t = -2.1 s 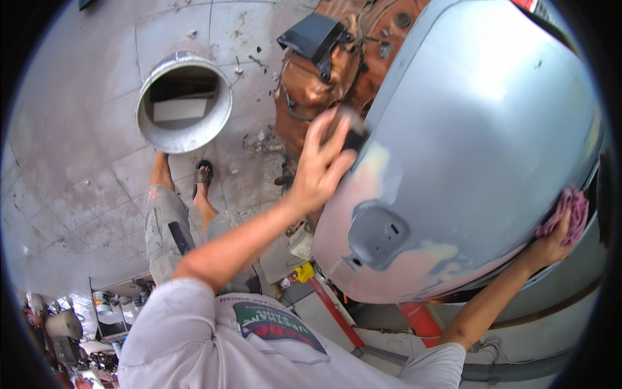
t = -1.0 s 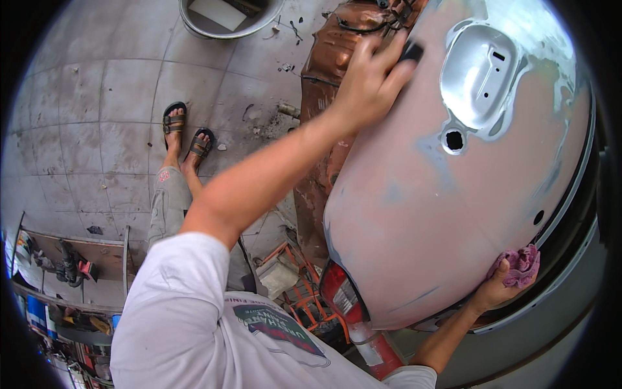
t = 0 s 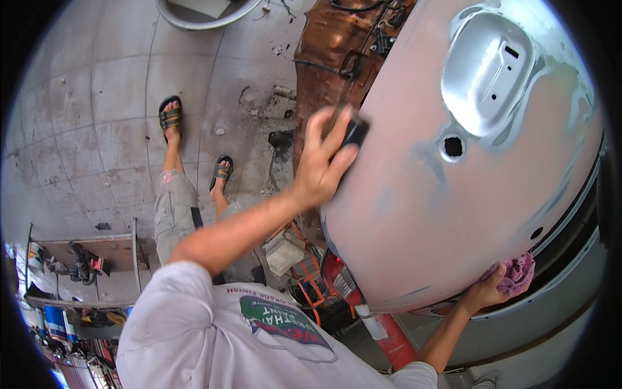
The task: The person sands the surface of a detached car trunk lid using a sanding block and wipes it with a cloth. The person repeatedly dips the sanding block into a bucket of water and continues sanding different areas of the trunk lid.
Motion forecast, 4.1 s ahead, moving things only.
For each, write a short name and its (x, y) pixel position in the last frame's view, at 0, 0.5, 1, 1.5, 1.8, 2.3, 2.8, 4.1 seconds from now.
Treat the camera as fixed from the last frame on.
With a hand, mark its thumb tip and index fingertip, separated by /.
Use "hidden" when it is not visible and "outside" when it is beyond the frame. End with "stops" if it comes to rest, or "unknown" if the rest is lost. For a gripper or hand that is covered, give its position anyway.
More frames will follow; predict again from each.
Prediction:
black sanding block: (354, 134) (336, 183) (317, 178) (335, 223) (326, 161) (333, 205) (327, 162) (276, 139)
pink cloth: (515, 274) (534, 254) (563, 227) (567, 223) (569, 223) (563, 224) (567, 225) (557, 218)
left hand: (353, 144)/(353, 104) (336, 195)/(333, 166) (324, 196)/(320, 180) (337, 229)/(325, 207) (327, 169)/(323, 154) (329, 202)/(317, 176) (327, 170)/(316, 141) (277, 142)/(266, 118)
right hand: (507, 263)/(528, 264) (527, 237)/(544, 235) (554, 206)/(563, 190) (558, 200)/(566, 183) (559, 200)/(567, 183) (553, 202)/(563, 189) (556, 201)/(566, 188) (538, 212)/(572, 214)

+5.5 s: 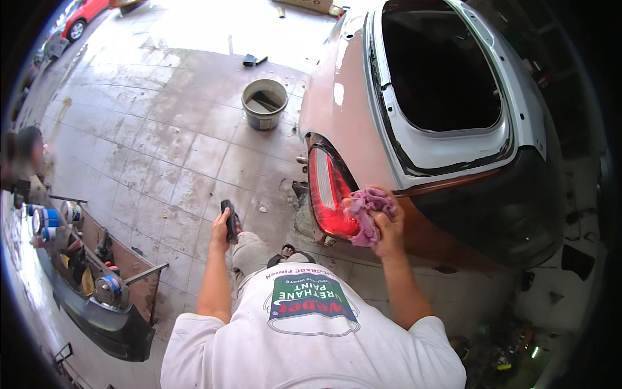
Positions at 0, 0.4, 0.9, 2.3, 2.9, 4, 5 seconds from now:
black sanding block: (229, 220) (198, 258) (247, 111) hidden hidden hidden hidden
pink cloth: (369, 214) (324, 207) (275, 153) (270, 64) (292, 49) (357, 52) (387, 21)
left hand: (234, 205)/(239, 210) (195, 244)/(196, 251) (239, 103)/(232, 110) (268, 57)/(272, 60) (312, 45)/(311, 48) (288, 60)/(292, 64) (263, 29)/(263, 32)
right hand: (378, 213)/(376, 191) (345, 190)/(317, 186) (278, 152)/(276, 143) (263, 62)/(271, 64) (283, 135)/(282, 141) (342, 49)/(367, 44) (384, 12)/(390, 10)

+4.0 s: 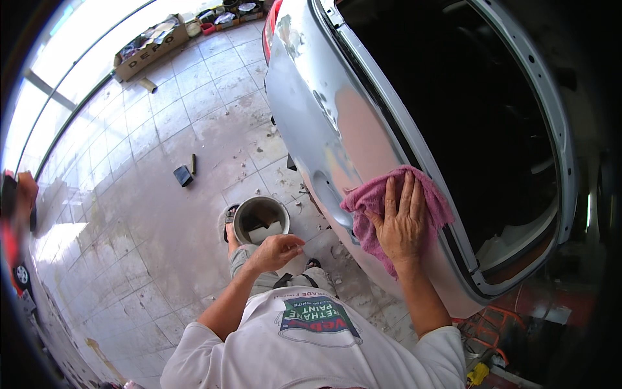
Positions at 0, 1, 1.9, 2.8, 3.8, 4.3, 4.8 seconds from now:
pink cloth: (397, 214) (311, 35) (387, 211) (424, 276) (307, 74) (344, 180) (393, 263)
left hand: (302, 252)/(303, 245) (183, 189)/(186, 189) (238, 199)/(238, 199) (273, 257)/(270, 254) (178, 234)/(178, 235) (205, 256)/(205, 257) (229, 306)/(228, 304)
right hand: (366, 211)/(390, 176) (294, 21)/(294, 8) (380, 223)/(409, 202) (399, 273)/(434, 257) (289, 82)/(281, 58) (353, 200)/(335, 165) (399, 281)/(387, 256)

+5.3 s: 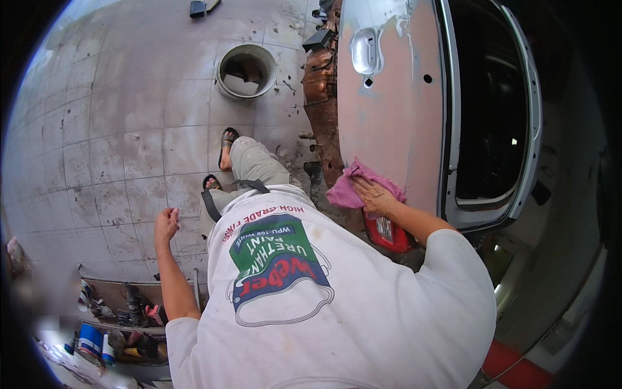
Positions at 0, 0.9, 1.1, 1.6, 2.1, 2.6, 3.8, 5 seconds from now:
pink cloth: (362, 188) (343, 43) outside (336, 30) (351, 68) (350, 153) hidden (69, 195)
left hand: (177, 208)/(177, 211) (202, 195)/(203, 198) (201, 190)/(201, 193) (196, 205)/(196, 206) (209, 246)/(211, 247) (214, 254)/(216, 254) (171, 287)/(170, 287) (151, 336)/(163, 346)
right hand: (365, 208)/(355, 186) (342, 48)/(339, 34) outside (337, 34)/(336, 24) (353, 80)/(360, 57) (357, 169)/(346, 150) (198, 116)/(193, 105) (61, 188)/(65, 178)

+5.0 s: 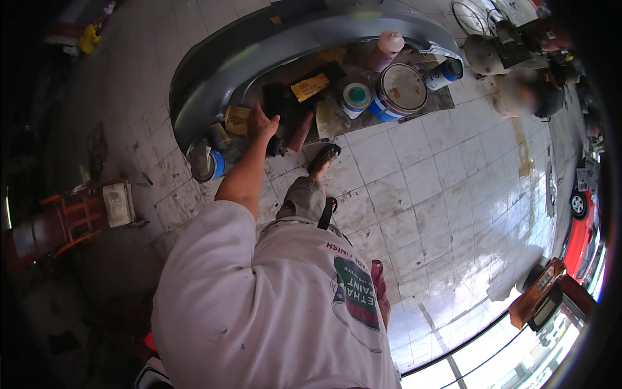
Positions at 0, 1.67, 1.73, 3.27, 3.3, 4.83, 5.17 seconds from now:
pink cloth: (378, 280) (456, 206) (449, 198) (290, 321) (289, 331) outside outside
left hand: (276, 117)/(257, 103) (310, 205)/(299, 200) (303, 190)/(291, 184) (290, 333)/(282, 320) (285, 340)/(279, 324) (318, 353)/(322, 349) (312, 365)/(315, 360)
right hand: (378, 300)/(380, 295) (444, 201)/(444, 201) (444, 198)/(444, 198) (290, 320)/(285, 316) (288, 333)/(283, 330) outside outside

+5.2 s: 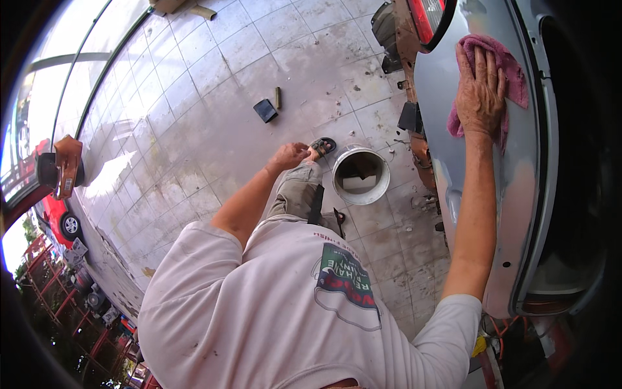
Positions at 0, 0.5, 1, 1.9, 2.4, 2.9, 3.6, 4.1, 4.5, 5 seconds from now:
pink cloth: (489, 83) (371, 246) (309, 289) (293, 299) (327, 307) (351, 326) (349, 353) (352, 349) stops
left hand: (307, 154)/(304, 149) (308, 165)/(308, 156) (533, 244)/(549, 224) (548, 211)/(551, 188) (559, 208)/(558, 175) (463, 322)/(463, 319) (427, 338)/(429, 332) (427, 325)/(428, 318) (433, 298)/(431, 291) (440, 302)/(442, 296)
right hand: (466, 79)/(466, 52) (369, 239)/(366, 234) (314, 290)/(316, 285) (297, 302)/(299, 297) (331, 311)/(334, 306) (358, 327)/(356, 322) (352, 361)/(338, 364) (357, 354)/(343, 359) stops

